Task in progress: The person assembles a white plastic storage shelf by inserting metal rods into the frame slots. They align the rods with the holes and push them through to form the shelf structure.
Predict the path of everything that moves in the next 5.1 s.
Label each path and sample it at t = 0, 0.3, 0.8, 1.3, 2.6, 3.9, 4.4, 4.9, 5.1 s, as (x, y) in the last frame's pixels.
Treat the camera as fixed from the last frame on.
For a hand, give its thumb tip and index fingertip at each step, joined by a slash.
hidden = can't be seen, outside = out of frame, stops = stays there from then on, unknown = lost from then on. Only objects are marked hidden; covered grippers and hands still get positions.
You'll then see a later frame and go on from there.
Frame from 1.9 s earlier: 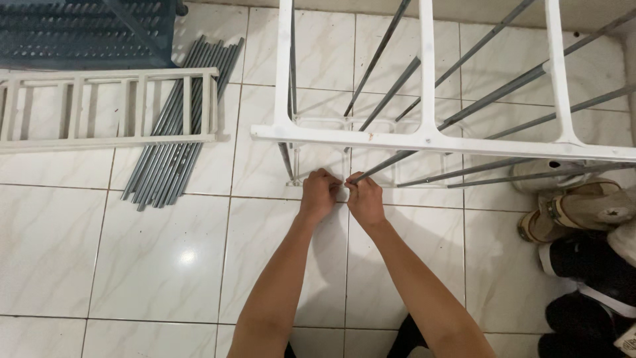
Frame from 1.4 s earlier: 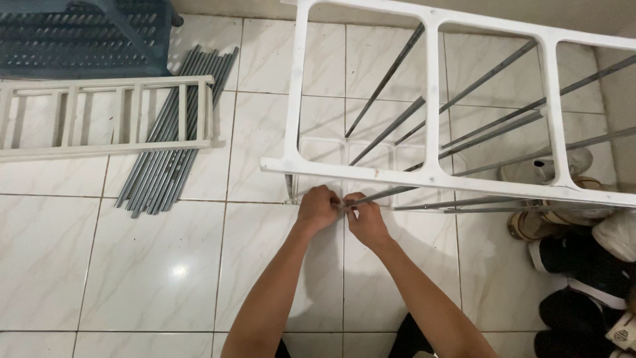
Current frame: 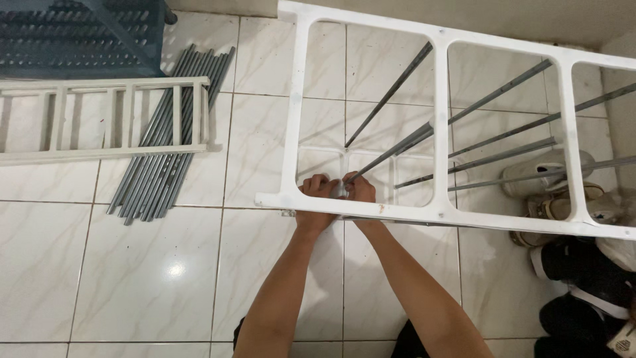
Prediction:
white plastic shelf frame with metal rods: (457, 134) (458, 139) (457, 142) (459, 142) (457, 184) (456, 191) stops
left hand: (343, 200)/(337, 181) (340, 200)/(335, 180) (329, 192)/(329, 182) (331, 187)/(328, 178) (332, 196)/(325, 173) (343, 194)/(341, 165) stops
right hand: (347, 188)/(346, 180) (345, 182)/(346, 180) (347, 185)/(347, 185) (348, 182)/(346, 181) (349, 153)/(349, 150) (356, 165)/(351, 159) stops

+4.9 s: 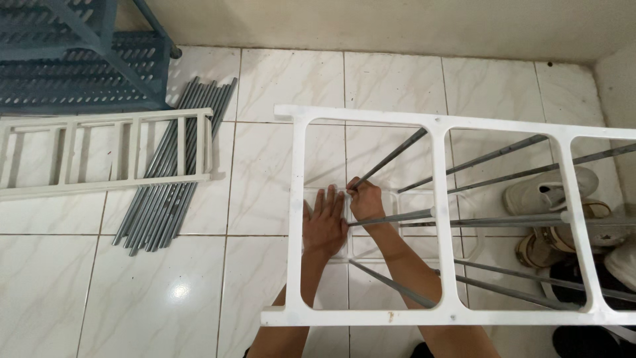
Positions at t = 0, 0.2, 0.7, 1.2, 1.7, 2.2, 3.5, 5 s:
white plastic shelf frame with metal rods: (455, 217) (455, 218) (457, 205) (454, 202) (458, 214) (455, 201) (447, 188) (444, 166)
left hand: (343, 220)/(340, 193) (344, 220)/(339, 191) (343, 221)/(339, 192) (343, 218)/(341, 189) (340, 216)/(338, 188) (342, 214)/(340, 183) (339, 214)/(335, 184) (344, 216)/(342, 209)
right hand: (352, 189)/(350, 188) (352, 189)/(349, 188) (348, 188)/(349, 185) (351, 185)/(352, 183) (351, 182)/(353, 181) (351, 182)/(352, 180) (359, 195)/(356, 183) (349, 217)/(349, 203)

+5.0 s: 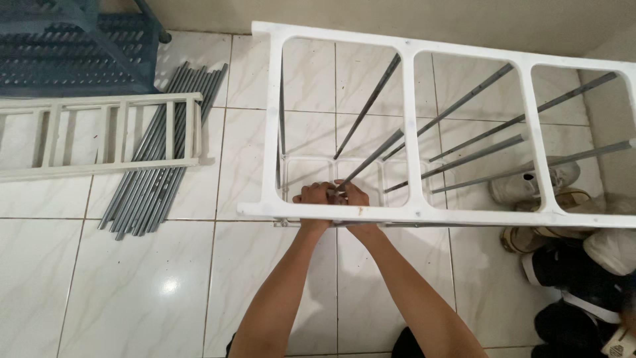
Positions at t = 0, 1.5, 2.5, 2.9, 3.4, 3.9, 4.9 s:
white plastic shelf frame with metal rods: (432, 147) (444, 134) (446, 134) (443, 134) (443, 131) stops
left hand: (334, 198)/(331, 192) (296, 213)/(300, 203) (296, 214)/(300, 210) (298, 212)/(301, 209) (297, 212)/(300, 208) (306, 205)/(304, 201) (307, 204)/(305, 202)
right hand: (338, 198)/(339, 185) (318, 223)/(313, 213) (313, 213)/(306, 209) (314, 214)/(307, 211) (316, 213)/(309, 210) (320, 213)/(318, 210) (323, 210)/(319, 208)

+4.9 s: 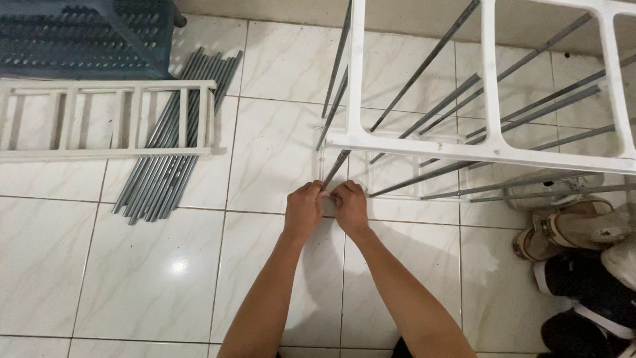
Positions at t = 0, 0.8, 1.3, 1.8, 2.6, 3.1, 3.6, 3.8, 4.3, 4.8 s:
white plastic shelf frame with metal rods: (472, 114) (482, 122) (479, 130) (479, 139) (480, 134) (481, 133) (480, 132) (482, 141) (485, 154) (484, 168)
left hand: (323, 190)/(321, 187) (306, 187)/(306, 172) (318, 165)/(321, 156) (322, 167)/(324, 162) (326, 163)/(323, 160) (320, 169)/(323, 162) (325, 166)/(323, 163) (326, 173)/(324, 170) (324, 143)/(327, 124) (324, 140)/(328, 134)
right hand: (338, 197)/(334, 195) (339, 195)/(337, 182) (320, 198)/(328, 173) (319, 197)/(326, 170) (323, 196)/(330, 170) (322, 196)/(329, 170) (323, 197)/(328, 172) (325, 204)/(329, 181) (329, 170)/(328, 149) (329, 168)/(329, 144)

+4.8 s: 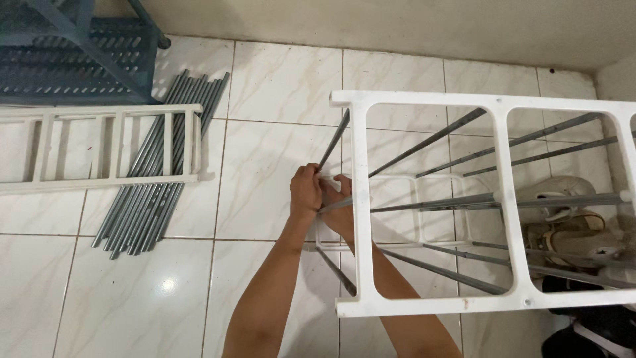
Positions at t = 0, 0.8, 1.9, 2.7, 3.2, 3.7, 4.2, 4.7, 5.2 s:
white plastic shelf frame with metal rods: (477, 204) (477, 205) (474, 206) (473, 208) (471, 207) (467, 209) (464, 203) (464, 206) (476, 174)
left hand: (315, 173)/(318, 167) (313, 176)/(314, 171) (312, 178)/(314, 171) (311, 178)/(315, 176) (320, 172)/(317, 171) (319, 173)/(317, 172) (318, 173)/(317, 171) (318, 176)/(317, 171) (307, 177)/(301, 162)
right hand: (320, 203)/(319, 180) (319, 206)/(321, 179) (319, 204)/(319, 176) (316, 206)/(320, 180) (320, 206)/(321, 181) (321, 211)/(320, 182) (317, 204)/(320, 183) (315, 211)/(317, 185) (324, 227)/(324, 221)

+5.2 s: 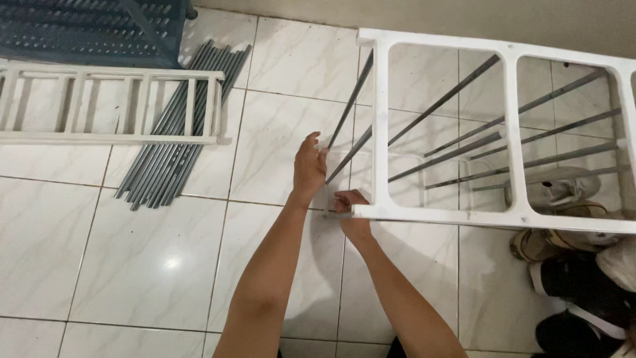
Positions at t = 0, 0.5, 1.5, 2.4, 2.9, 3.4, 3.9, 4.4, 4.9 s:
white plastic shelf frame with metal rods: (485, 154) (481, 150) (472, 154) (470, 151) (465, 150) (473, 145) (482, 150) (477, 146) (477, 145)
left hand: (324, 148)/(319, 133) (337, 179)/(334, 174) (333, 176)/(331, 175) (325, 208)/(324, 207) (324, 204)/(324, 200) (323, 203)/(327, 197) (387, 217)/(391, 203) (394, 210)/(394, 207) (392, 210)/(392, 208)
right hand: (335, 200)/(336, 194) (328, 211)/(331, 194) (333, 218)/(334, 212) (331, 215)/(328, 210) (333, 213)/(328, 208) (346, 222)/(343, 217) (386, 227)/(386, 215) (383, 217)/(385, 214) (380, 222)/(383, 218)

